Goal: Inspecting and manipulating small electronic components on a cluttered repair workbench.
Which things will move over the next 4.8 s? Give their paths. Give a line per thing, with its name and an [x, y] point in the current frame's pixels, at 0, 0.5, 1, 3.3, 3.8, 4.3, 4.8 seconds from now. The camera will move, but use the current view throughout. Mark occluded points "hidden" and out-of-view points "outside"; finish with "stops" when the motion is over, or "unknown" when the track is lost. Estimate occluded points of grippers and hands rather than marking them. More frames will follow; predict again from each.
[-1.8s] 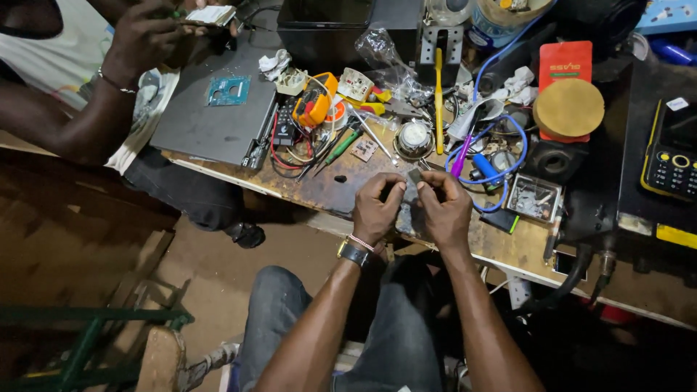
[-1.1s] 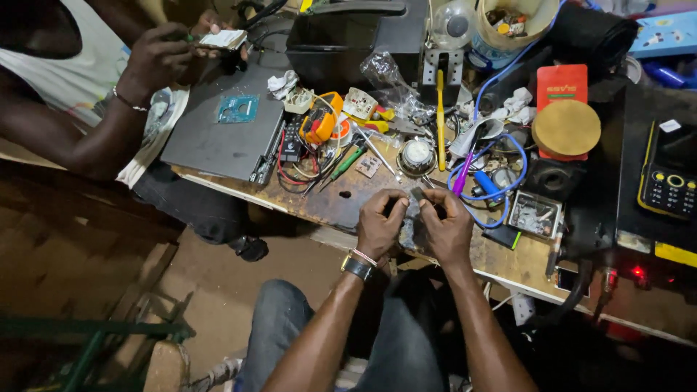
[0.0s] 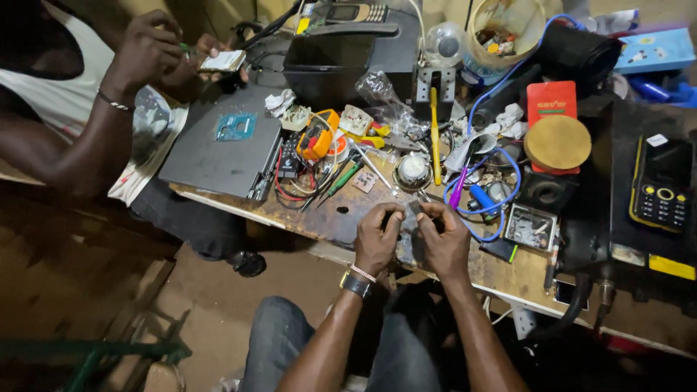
small dark electronic component: [415, 207] [416, 207] [417, 208] hidden hidden hidden [430, 212]

